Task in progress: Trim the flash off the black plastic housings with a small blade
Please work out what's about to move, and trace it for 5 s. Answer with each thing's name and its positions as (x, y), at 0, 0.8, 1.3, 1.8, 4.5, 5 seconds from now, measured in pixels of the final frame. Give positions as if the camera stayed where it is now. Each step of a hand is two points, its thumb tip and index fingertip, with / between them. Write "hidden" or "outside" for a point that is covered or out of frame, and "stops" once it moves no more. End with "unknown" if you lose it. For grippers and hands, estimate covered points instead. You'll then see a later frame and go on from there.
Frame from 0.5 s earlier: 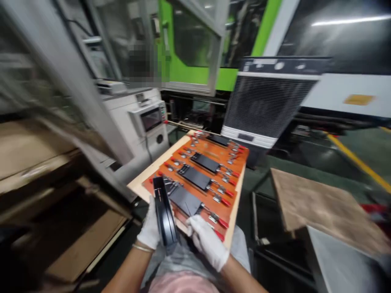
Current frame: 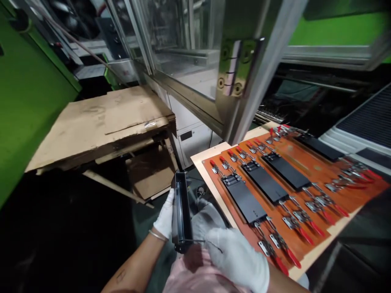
black plastic housing: (181, 212) (170, 212) (171, 220) (177, 231) hidden hidden
small metal trimming blade: (205, 242) (186, 226) (189, 201) (199, 171) (204, 199) (207, 193)
left hand: (176, 189)/(185, 198) (164, 189)/(172, 203) (168, 192)/(176, 200) (178, 203)/(180, 204) unknown
right hand: (213, 242)/(216, 254) (195, 224)/(199, 233) (196, 202)/(200, 210) (204, 175)/(207, 180) (204, 202)/(198, 205) (208, 197)/(202, 199)

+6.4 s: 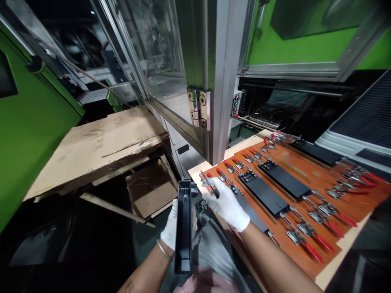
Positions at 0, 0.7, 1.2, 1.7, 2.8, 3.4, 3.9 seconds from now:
black plastic housing: (184, 226) (187, 215) (177, 209) (176, 213) (179, 219) hidden hidden
small metal trimming blade: (209, 184) (199, 196) (180, 182) (194, 202) (184, 193) (184, 198) (187, 186)
left hand: (179, 200)/(190, 212) (174, 219)/(179, 210) (182, 224)/(190, 214) (175, 216)/(181, 206) (170, 200)/(177, 195) unknown
right hand: (207, 189)/(203, 180) (200, 195)/(191, 183) (185, 193)/(183, 182) (181, 222)/(179, 205) (184, 209)/(177, 215) (186, 199)/(179, 206) (189, 195)/(183, 199)

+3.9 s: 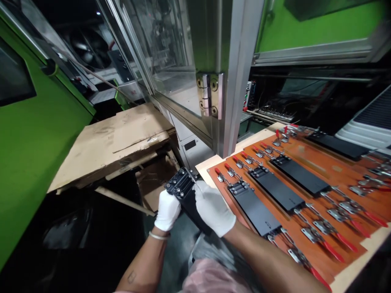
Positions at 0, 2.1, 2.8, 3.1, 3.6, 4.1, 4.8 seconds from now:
black plastic housing: hidden (177, 184) (159, 182) (159, 181) (163, 179) (162, 178) (181, 191)
small metal trimming blade: (195, 181) (207, 201) (192, 207) (204, 197) (187, 212) (176, 223) (199, 213)
right hand: (197, 190)/(191, 194) (214, 196)/(207, 202) (202, 208)/(196, 214) (209, 202)/(202, 208) (197, 218)/(193, 222) (192, 225)/(187, 230) (217, 214)/(208, 219)

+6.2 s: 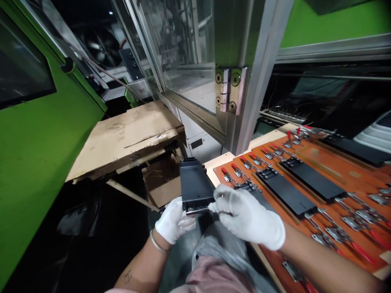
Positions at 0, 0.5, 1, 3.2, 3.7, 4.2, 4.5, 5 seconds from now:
black plastic housing: (196, 187) (199, 185) (174, 178) (202, 191) (190, 183) (192, 185) (192, 184) (191, 180)
small metal trimming blade: (204, 209) (205, 202) (225, 196) (241, 209) (203, 200) (203, 202) stops
left hand: (197, 204)/(187, 210) (202, 202)/(192, 210) (194, 196)/(187, 209) (179, 199)/(180, 201) (179, 190)/(169, 169) (183, 191)/(173, 170) (183, 190)/(174, 169) (183, 188)/(174, 167)
right hand: (221, 209)/(215, 214) (222, 209)/(215, 213) (243, 208)/(230, 207) (234, 194)/(232, 195) (207, 208)/(197, 206) (207, 211)/(196, 213) (205, 210)/(195, 213) (208, 215)/(199, 219)

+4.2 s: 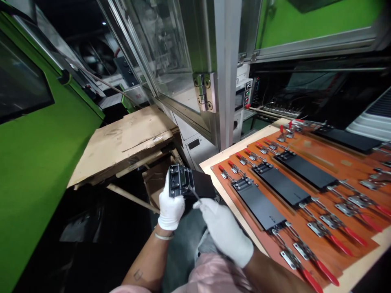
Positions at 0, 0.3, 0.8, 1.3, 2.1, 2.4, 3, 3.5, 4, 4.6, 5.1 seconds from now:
small metal trimming blade: (197, 198) (194, 200) (196, 199) (206, 197) (195, 204) (213, 199) (185, 216) (207, 184) (205, 196) (206, 199) (206, 201)
left hand: (179, 188)/(169, 170) (179, 188)/(170, 169) (179, 186)/(170, 166) (175, 190)/(168, 169) (179, 189)/(169, 169) (176, 190)/(167, 171) (181, 192)/(177, 171) (185, 192)/(180, 172) (186, 190)/(180, 171) (183, 190)/(176, 170) (182, 189)/(173, 169)
right hand: (201, 205)/(192, 208) (200, 204)/(190, 208) (202, 209)/(195, 214) (208, 208)/(202, 214) (195, 208)/(195, 216) (213, 202)/(209, 208) (201, 218)/(194, 225) (199, 190)/(209, 203) (207, 194)/(208, 208) (209, 210)/(204, 223) unknown

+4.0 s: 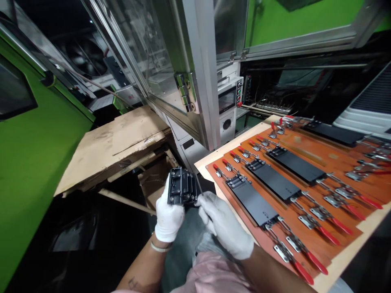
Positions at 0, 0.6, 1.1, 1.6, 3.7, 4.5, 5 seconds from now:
small metal trimming blade: (197, 198) (198, 201) (198, 203) (198, 205) (193, 219) (197, 214) (225, 198)
left hand: (178, 192)/(172, 173) (175, 192)/(167, 172) (175, 191)/(165, 172) (173, 192)/(163, 173) (174, 190)/(165, 170) (178, 191)/(169, 170) (178, 192)/(165, 171)
right hand: (199, 195)/(200, 210) (201, 211)/(197, 225) unknown

